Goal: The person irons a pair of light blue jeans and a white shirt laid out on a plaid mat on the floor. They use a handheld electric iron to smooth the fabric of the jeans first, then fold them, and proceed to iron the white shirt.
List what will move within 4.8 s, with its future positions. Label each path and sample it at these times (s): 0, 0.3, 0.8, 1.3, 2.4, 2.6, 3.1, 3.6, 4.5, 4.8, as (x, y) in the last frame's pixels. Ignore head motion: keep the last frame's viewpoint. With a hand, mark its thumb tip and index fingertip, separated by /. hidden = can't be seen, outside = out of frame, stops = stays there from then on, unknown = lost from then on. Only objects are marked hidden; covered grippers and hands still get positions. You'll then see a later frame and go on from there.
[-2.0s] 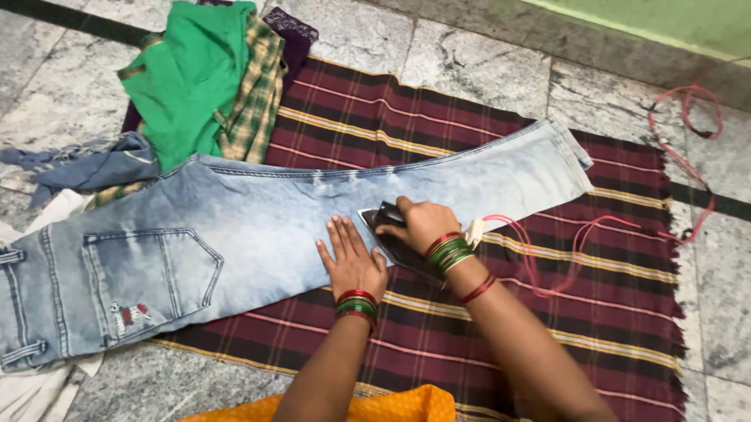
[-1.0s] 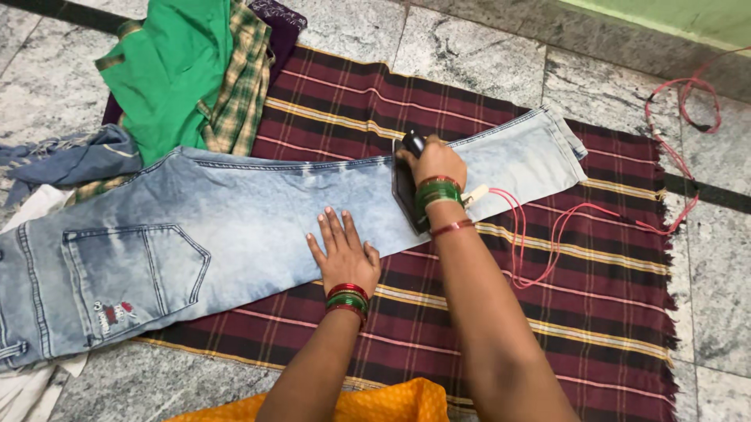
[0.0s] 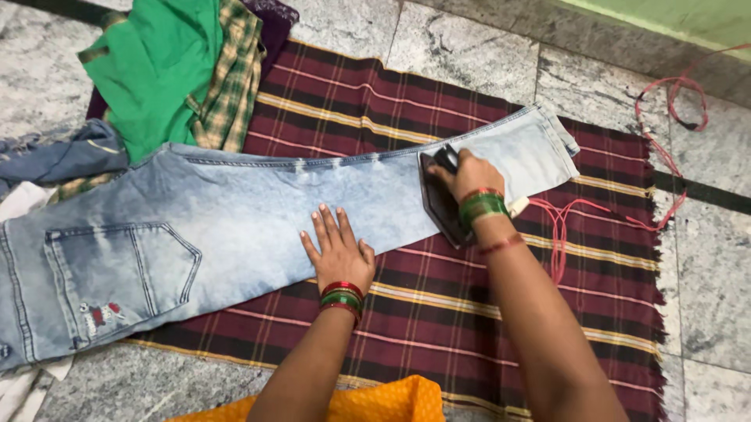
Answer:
black electric iron: (446, 196) (474, 197) (502, 198) (561, 233) (577, 240) stops
light blue jeans: (244, 227) (244, 227) (244, 227) (244, 227) (253, 226) (249, 228) (204, 237) (213, 238) (175, 235) (172, 239)
left hand: (361, 242)/(337, 208) (362, 241)/(337, 207) (361, 242)/(337, 208) (359, 241)/(335, 207) (362, 244)/(338, 209) (362, 245)/(338, 210) (371, 248)/(352, 230) (318, 212)/(327, 233) (119, 271)/(109, 279) (55, 285)/outside
right hand: (431, 168)/(461, 165) (460, 168)/(494, 171) (494, 166)/(525, 173) (559, 200)/(596, 214) (514, 171)/(511, 162) (489, 160)/(502, 147) (391, 252)/(420, 213) (393, 260)/(417, 232) (393, 261)/(414, 234) (382, 227)/(394, 224)

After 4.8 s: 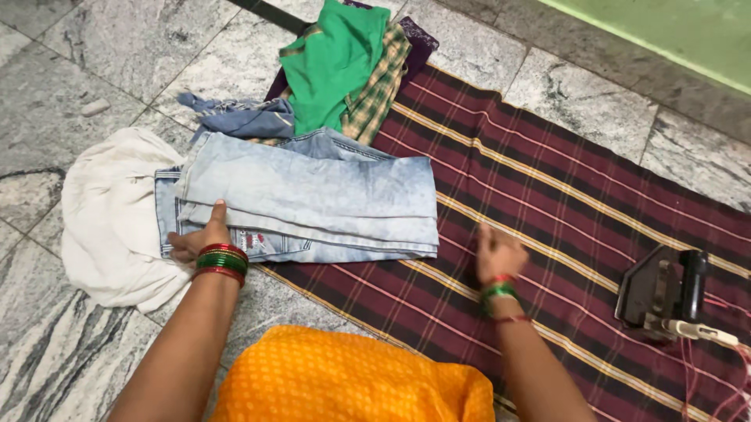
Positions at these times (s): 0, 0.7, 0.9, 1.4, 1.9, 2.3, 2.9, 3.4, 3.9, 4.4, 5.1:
light blue jeans: (299, 197) (485, 157) (499, 191) (504, 192) (507, 190) (501, 194) (497, 187) (497, 187) (485, 189) (482, 182) (483, 182)
left hand: (224, 205)/(168, 240) (294, 206)/(291, 201) (372, 229)/(367, 226) (441, 167)/(407, 162) (450, 159)/(435, 148) (406, 184)/(388, 138) (456, 208)/(446, 172) (458, 208)/(449, 172) (547, 180)/(557, 151) (619, 153)/(609, 145) (512, 196)/(507, 160)
right hand: (476, 228)/(486, 231) (650, 186)/(666, 173) (596, 241)/(653, 229) (546, 271)/(578, 252) (543, 271)/(575, 252) (543, 269)/(577, 255) (604, 259)/(619, 253) (612, 245)/(608, 231) (601, 246)/(612, 231) (610, 245)/(615, 234) (604, 243)/(604, 222)

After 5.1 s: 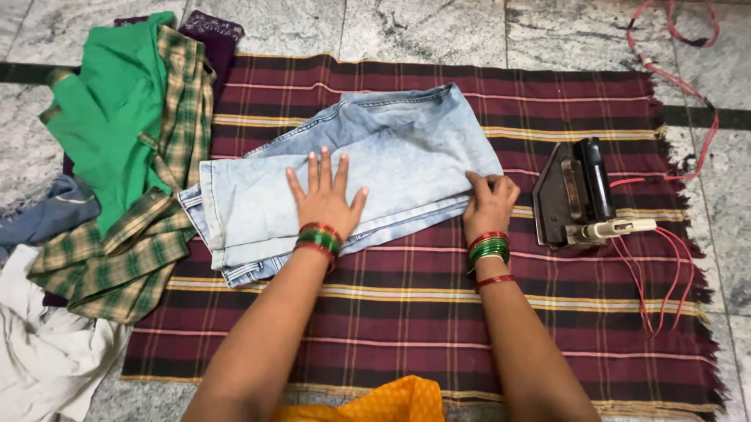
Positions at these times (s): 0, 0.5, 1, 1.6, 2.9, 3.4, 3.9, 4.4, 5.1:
black electric iron: (573, 195) (573, 195) (573, 195) (571, 195) (450, 167) (432, 179) (400, 177) (366, 175) (413, 164)
left hand: (366, 189)/(345, 154) (367, 227)/(341, 187) (366, 227)/(340, 188) (359, 225)/(338, 187) (339, 221)/(314, 189) (297, 228)/(268, 200) stops
right hand: (474, 194)/(464, 174) (439, 203)/(428, 175) (420, 150)/(441, 116) (567, 168)/(612, 168) (430, 137)/(470, 140) (408, 164)/(441, 150) (382, 162)/(417, 152) (344, 152)/(381, 148) (395, 139)/(434, 135)

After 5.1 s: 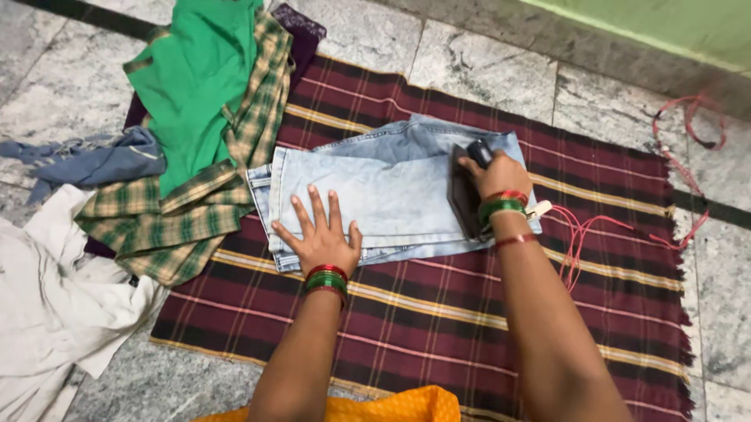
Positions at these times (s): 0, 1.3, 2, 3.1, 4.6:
black electric iron: (474, 190) (418, 196) (519, 279) (588, 289) (588, 289)
light blue jeans: (390, 193) (390, 193) (390, 193) (390, 193) (385, 96)
left hand: (352, 223)/(330, 189) (347, 225)/(321, 192) (347, 226)/(321, 191) (344, 229)/(321, 197) (316, 13)/(331, 13)
right hand: (458, 162)/(492, 167) (403, 164)/(435, 170) (504, 248)/(541, 251) (425, 281)/(457, 251) (428, 281)/(458, 254)

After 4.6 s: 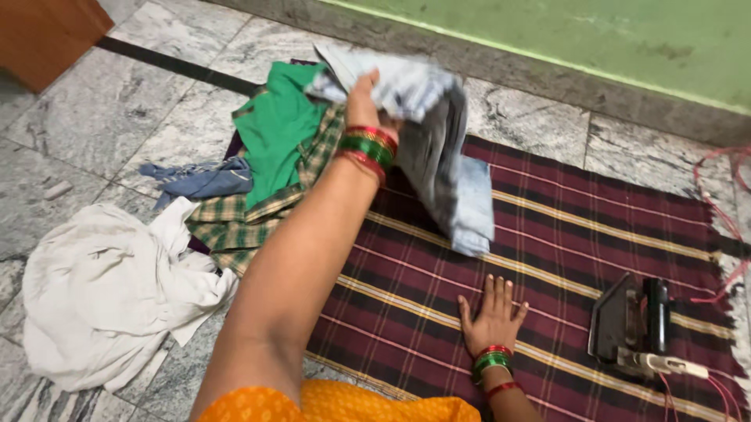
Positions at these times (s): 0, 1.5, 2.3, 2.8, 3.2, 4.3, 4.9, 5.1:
light blue jeans: (422, 129) (280, 116) stops
white shirt: (115, 293) (185, 157) (495, 181) (495, 181) (494, 181) (481, 205) (476, 200) (476, 201)
left hand: (369, 67)/(381, 67) (106, 130)/(139, 111) (445, 288)/(433, 255) (447, 291)/(433, 254) (447, 290)/(432, 255) (446, 290)/(428, 266) (435, 285)/(429, 263) (435, 286)/(428, 264)
right hand: (461, 299)/(492, 276) (457, 300)/(487, 277) (456, 293)/(488, 279) (478, 294)/(507, 280) (485, 283)/(489, 281) (541, 270)/(543, 254) (495, 247)/(508, 243) (485, 254)/(499, 253)

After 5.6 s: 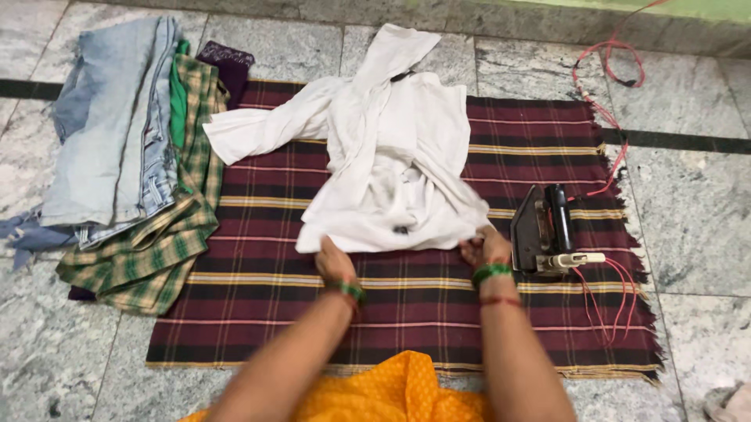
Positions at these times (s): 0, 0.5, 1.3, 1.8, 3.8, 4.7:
white shirt: (393, 158) (319, 38) (325, 153) (357, 171) (380, 38) (393, 129)
left hand: (345, 237)/(351, 242) outside (308, 223)/(327, 216) (317, 233)/(324, 228) (186, 10)/(201, 14) (378, 250)/(361, 222)
right hand: (479, 224)/(477, 225) (583, 9)/(549, 34) (414, 150)/(403, 145) (478, 188)/(469, 182) unknown

